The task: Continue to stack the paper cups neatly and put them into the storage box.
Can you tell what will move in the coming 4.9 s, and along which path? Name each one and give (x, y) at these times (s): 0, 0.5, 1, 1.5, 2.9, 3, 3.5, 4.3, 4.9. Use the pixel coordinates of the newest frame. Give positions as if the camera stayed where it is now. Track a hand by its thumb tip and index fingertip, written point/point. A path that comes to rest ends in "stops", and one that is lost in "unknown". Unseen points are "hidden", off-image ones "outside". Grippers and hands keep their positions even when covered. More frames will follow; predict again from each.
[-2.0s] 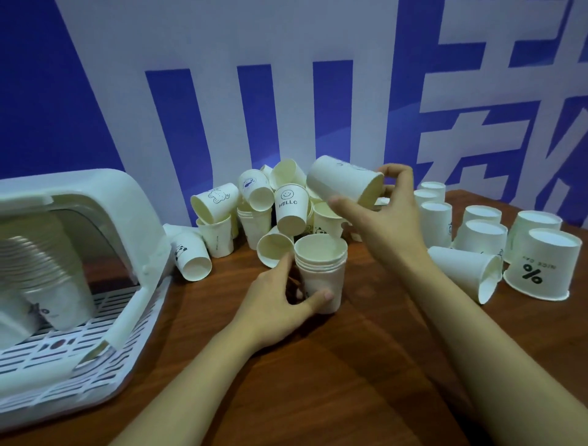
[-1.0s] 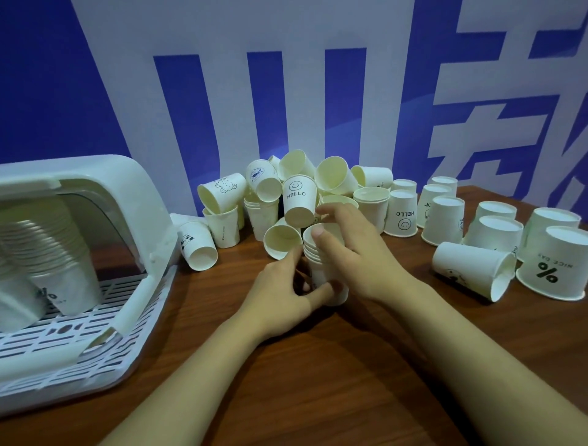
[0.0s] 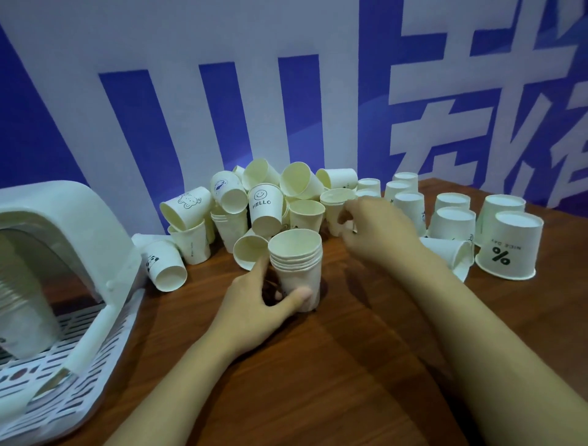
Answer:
stack of white paper cups: (297, 270) (297, 270) (299, 269) (297, 269) (298, 278) (298, 278) (295, 273) (288, 263) (304, 249)
white paper cup with small dark print: (449, 257) (408, 257) (372, 258) (344, 252) (296, 226) (294, 230) (287, 241) hidden hidden
left hand: (308, 290)/(292, 256) (307, 289)/(291, 260) (306, 288)/(290, 263) (306, 288)/(291, 262) (305, 290)/(290, 268) (303, 290)/(289, 273) (305, 289)/(292, 262) (293, 292)/(283, 262) (261, 191)/(239, 215)
right hand: (341, 222)/(343, 221) (376, 250)/(373, 222) (371, 281)/(382, 227) (336, 273)/(354, 231) (271, 241)/(322, 166) (269, 244)/(316, 171) (277, 236)/(286, 220) (265, 269)/(290, 212) (283, 265)/(302, 238)

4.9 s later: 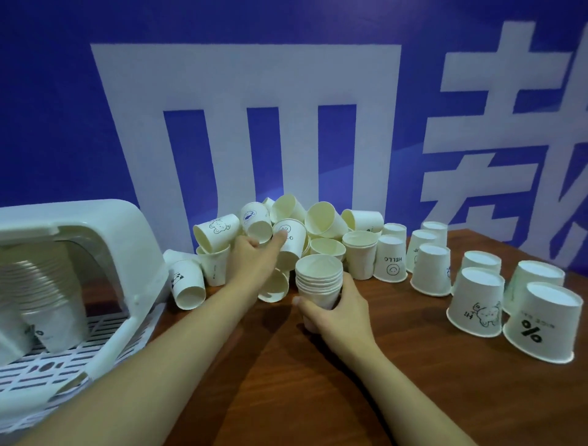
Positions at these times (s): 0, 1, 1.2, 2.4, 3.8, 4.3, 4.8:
stack of white paper cups: (319, 289) (300, 302) (297, 303) (305, 297) (403, 318) (414, 325) (412, 332)
HELLO smiley paper cup: (288, 243) (290, 248) (296, 254) (303, 273) hidden hidden hidden
NICE DAY percent-sign paper cup: (544, 321) (544, 321) (544, 321) (544, 321) (555, 299) (465, 259) (407, 271)
left hand: (285, 227)/(262, 245) (294, 264)/(284, 248) (311, 273)/(288, 257) (301, 288)/(285, 261) (415, 336)/(385, 297) (428, 347)/(398, 300) (424, 345)/(397, 309)
right hand: (295, 302)/(318, 277) (278, 315)/(296, 285) (282, 311)/(295, 285) (295, 306)/(301, 273) (515, 300)/(583, 304) (451, 272)/(491, 224) (375, 289)/(405, 198)

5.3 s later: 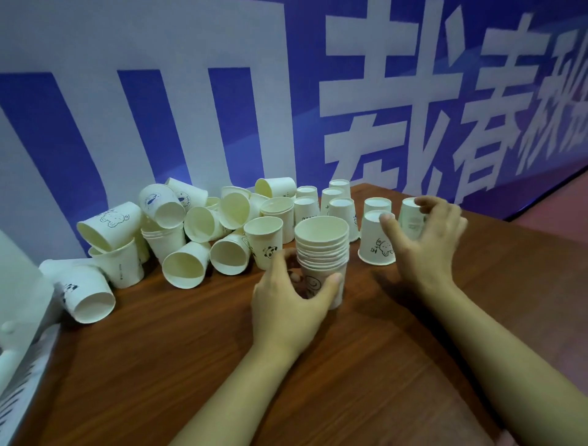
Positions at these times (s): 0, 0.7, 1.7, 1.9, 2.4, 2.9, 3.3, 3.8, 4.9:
stack of white paper cups: (322, 261) (322, 261) (326, 265) (327, 269) (324, 270) (321, 268) (316, 259) (273, 259) (251, 277)
Hi cartoon animal paper cup: (377, 238) (380, 220) (350, 189) (319, 216) (319, 219) (309, 235) hidden hidden hidden
panda print paper cup: (265, 241) (265, 241) (265, 241) (265, 241) (265, 241) (265, 241) (265, 241) hidden (276, 178)
left hand: (340, 274)/(306, 252) (339, 272)/(301, 249) (342, 277)/(310, 254) (338, 277)/(312, 258) (338, 277)/(310, 258) (335, 277)/(308, 260) (336, 275)/(293, 253) (297, 276)/(260, 268) (279, 301)/(243, 279)
right hand: (385, 215)/(413, 203) (357, 230)/(380, 215) (337, 197)/(345, 148) (321, 237)/(309, 167) (326, 173)/(316, 185) (298, 197)/(289, 222) (367, 203)/(337, 215) (306, 230)/(305, 229) (266, 188)/(270, 186)

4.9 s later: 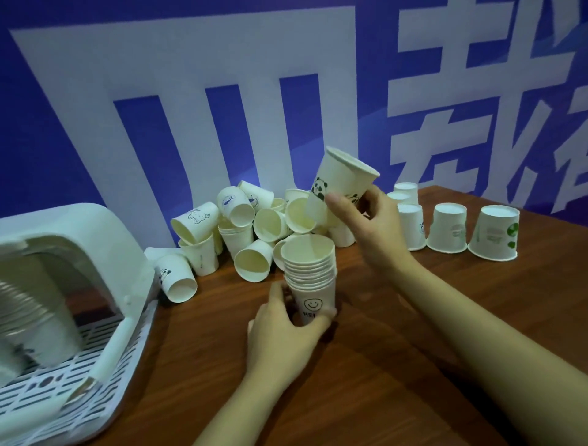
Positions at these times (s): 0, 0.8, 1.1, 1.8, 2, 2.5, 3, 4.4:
stack of white paper cups: (311, 279) (311, 288) (298, 279) (258, 273) (257, 274) (256, 274) (261, 274) (296, 275)
panda print paper cup: (339, 187) (303, 238) (293, 248) hidden hidden hidden hidden hidden
plain-looking white paper cup: (300, 214) (300, 214) (300, 214) (300, 214) (300, 214) (294, 260) (294, 259) (287, 241)
left hand: (337, 305)/(303, 279) (338, 305)/(302, 282) (328, 303)/(295, 293) (281, 286)/(248, 288) (280, 285)/(247, 289) (279, 285)/(247, 286) (283, 285)/(253, 281) (318, 300)/(290, 275)
right hand: (330, 197)/(333, 193) (316, 232)/(313, 204) (301, 235)/(286, 232) (303, 269)/(294, 237) (303, 285)/(288, 253) (302, 278)/(312, 231) (289, 274)/(294, 243) (299, 229)/(305, 239)

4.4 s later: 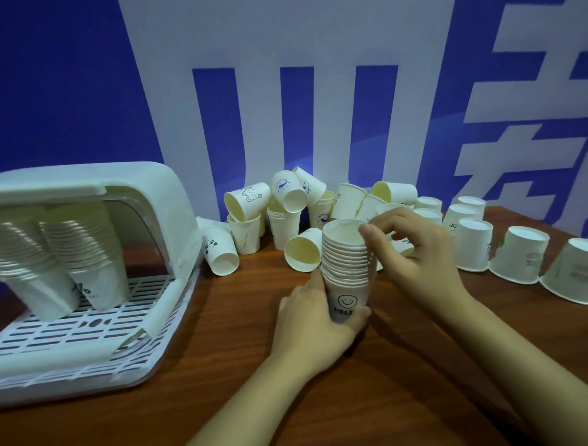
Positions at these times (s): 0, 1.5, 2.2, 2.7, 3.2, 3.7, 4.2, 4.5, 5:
NICE DAY percent-sign paper cup: (397, 249) (414, 255) (416, 201) (371, 202) (370, 201) (357, 227) (349, 228) hidden hidden
paper cup with blue round logo: (350, 251) (350, 251) (350, 251) (350, 251) (350, 251) (350, 251) (350, 251) (350, 251) (398, 240)
left hand: (369, 303)/(340, 271) (371, 306)/(342, 275) (371, 304)/(339, 275) (372, 304)/(343, 278) (373, 306)/(342, 275) (367, 306)/(345, 278) (368, 303)/(338, 278) (362, 297)/(332, 281) (366, 300)/(334, 276)
right hand: (366, 225)/(368, 237) (406, 275)/(438, 251) (404, 195)/(430, 155) (365, 210)/(409, 168) (373, 209)/(411, 167) (365, 234)/(391, 186) (388, 231)/(374, 223) (374, 254)/(371, 243) (370, 252)/(389, 237)

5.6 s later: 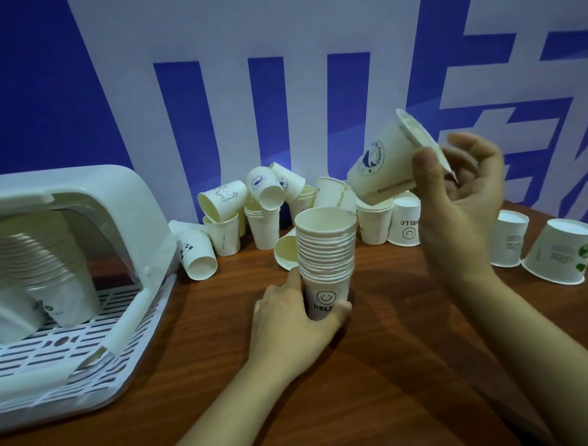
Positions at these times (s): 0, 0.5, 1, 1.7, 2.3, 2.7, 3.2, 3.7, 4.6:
stack of white paper cups: (325, 264) (335, 273) (331, 269) (80, 286) (42, 302) (73, 269) (120, 255) (111, 255) (73, 284)
paper cup with blue round logo: (395, 160) (342, 200) (326, 223) hidden hidden hidden hidden hidden hidden
white storage box with clear lid: (50, 286) (50, 286) (50, 286) (50, 286) (50, 286) (50, 286) (50, 286) (50, 286) (13, 306)
left hand: (351, 300)/(321, 280) (356, 304)/(329, 283) (352, 304)/(324, 281) (118, 317)/(120, 313) (28, 284)/(33, 324) (88, 259)/(69, 289) (167, 276)/(116, 281) (141, 279)/(114, 285) (27, 375)/outside
right hand: (421, 152)/(447, 139) (343, 194)/(373, 162) (342, 217)/(321, 208) (301, 282)/(288, 251) (298, 287)/(287, 261) (293, 292)/(282, 269) (290, 299)/(277, 275) (287, 305)/(274, 279) (287, 300)/(274, 295)

